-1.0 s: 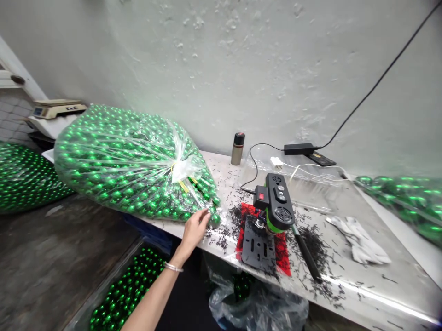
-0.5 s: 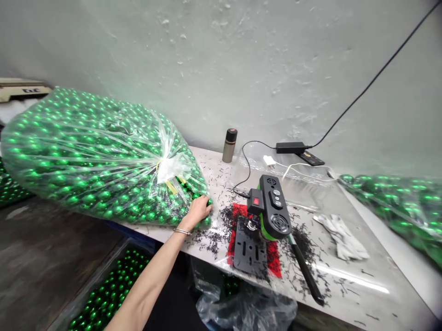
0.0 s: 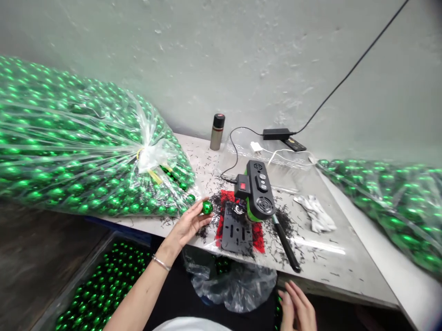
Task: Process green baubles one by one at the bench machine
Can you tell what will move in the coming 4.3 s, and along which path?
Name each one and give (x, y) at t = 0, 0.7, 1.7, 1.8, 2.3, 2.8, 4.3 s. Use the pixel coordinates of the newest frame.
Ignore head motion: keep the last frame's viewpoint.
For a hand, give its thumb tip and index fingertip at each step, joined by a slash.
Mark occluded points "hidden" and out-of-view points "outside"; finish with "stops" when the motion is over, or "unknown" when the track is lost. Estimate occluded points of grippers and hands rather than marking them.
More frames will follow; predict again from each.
shiny green bauble: (207, 208) (238, 227) (240, 228) (240, 228) (236, 249) hidden hidden
shiny green bauble: hidden (192, 199) (192, 199) (192, 199) (192, 199) hidden (237, 225)
black drill press lever: (287, 246) (287, 246) (267, 253) (267, 254) (284, 247) (276, 249) (289, 248)
left hand: (206, 203)/(208, 198) (238, 231)/(239, 221) (242, 233)/(241, 223) (241, 233)/(241, 223) (237, 256)/(237, 240) (201, 200)/(199, 202) (238, 230)/(236, 220)
right hand: (282, 295)/(280, 283) (270, 274)/(268, 260) (267, 253)/(256, 254) (265, 252)/(254, 253) (280, 238)/(270, 253) (273, 242)/(263, 254) (282, 234)/(271, 250)

